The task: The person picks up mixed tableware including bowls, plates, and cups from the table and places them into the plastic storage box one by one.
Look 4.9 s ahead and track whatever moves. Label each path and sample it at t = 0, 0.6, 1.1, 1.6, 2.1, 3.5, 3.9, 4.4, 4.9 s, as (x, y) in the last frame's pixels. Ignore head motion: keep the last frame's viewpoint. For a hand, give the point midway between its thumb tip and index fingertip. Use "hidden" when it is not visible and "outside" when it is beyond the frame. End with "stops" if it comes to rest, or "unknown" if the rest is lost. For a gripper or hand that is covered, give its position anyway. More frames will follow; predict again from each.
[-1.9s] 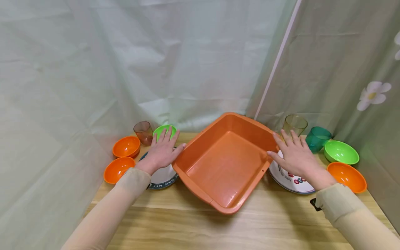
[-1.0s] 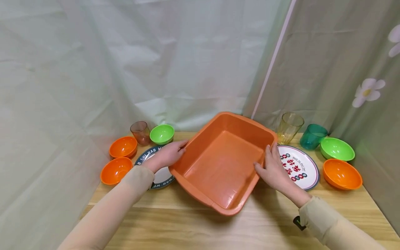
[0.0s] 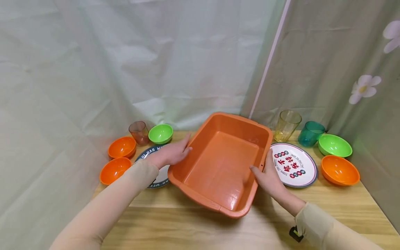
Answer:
orange plastic storage box: (221, 164) (221, 164) (222, 166) (224, 166) (226, 165) (227, 158) stops
left hand: (184, 140) (187, 141) (186, 145) (186, 148) (186, 150) (187, 146) stops
right hand: (254, 154) (255, 153) (256, 153) (256, 150) (256, 147) (253, 138) stops

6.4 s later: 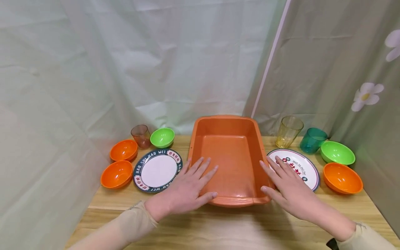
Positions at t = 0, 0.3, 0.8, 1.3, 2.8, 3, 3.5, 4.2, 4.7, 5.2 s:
white plate with red characters: (294, 169) (294, 169) (294, 169) (294, 169) (293, 171) (294, 171) (295, 171) (304, 168) (309, 157) (287, 146)
left hand: (211, 180) (224, 188) (252, 207) (268, 215) (275, 200) (275, 199) (272, 197) (268, 189) (257, 178) (231, 154)
right hand: (255, 175) (282, 166) (307, 179) (312, 197) (302, 188) (310, 185) (313, 180) (328, 176) (333, 163) (308, 150)

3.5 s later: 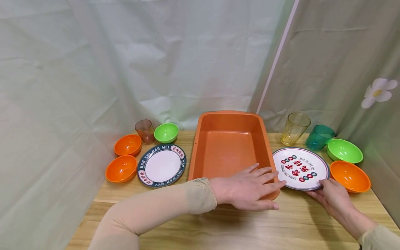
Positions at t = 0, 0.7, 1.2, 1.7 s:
white plate with red characters: (301, 169) (310, 167) (316, 156) (293, 145)
left hand: (277, 196) (273, 188) (262, 176) (236, 152)
right hand: (318, 179) (335, 175) (340, 162) (315, 148)

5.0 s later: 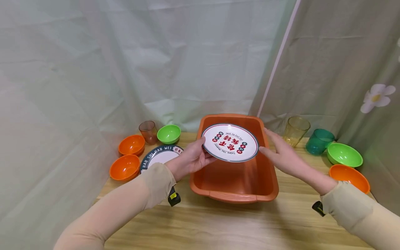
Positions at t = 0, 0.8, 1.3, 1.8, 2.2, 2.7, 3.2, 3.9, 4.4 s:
left hand: (202, 137) (212, 137) (218, 137) (224, 139) (222, 139) (222, 142) (220, 140) (221, 145) (218, 149)
right hand: (255, 137) (248, 143) unknown

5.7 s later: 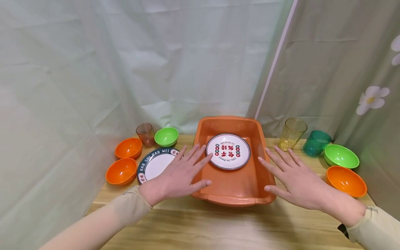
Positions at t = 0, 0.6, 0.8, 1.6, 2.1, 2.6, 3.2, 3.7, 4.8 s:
left hand: (205, 168) (196, 166) (185, 163) (158, 165) (146, 168) (137, 171) (129, 186) (131, 189) (145, 182)
right hand: (256, 173) (253, 169) (246, 167) (202, 162) (177, 164) (167, 163) unknown

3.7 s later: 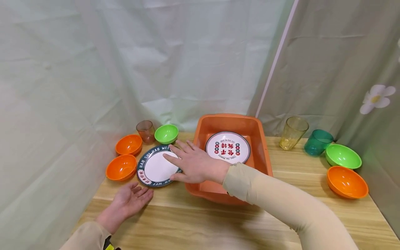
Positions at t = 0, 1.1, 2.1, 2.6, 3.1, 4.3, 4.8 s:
white plate with dark green lettered rim: (161, 166) (162, 165) (162, 168) (160, 168) (159, 169) (154, 155) (158, 149)
left hand: (130, 185) (144, 179) (137, 178) (131, 170) (129, 170) (122, 157) (127, 149)

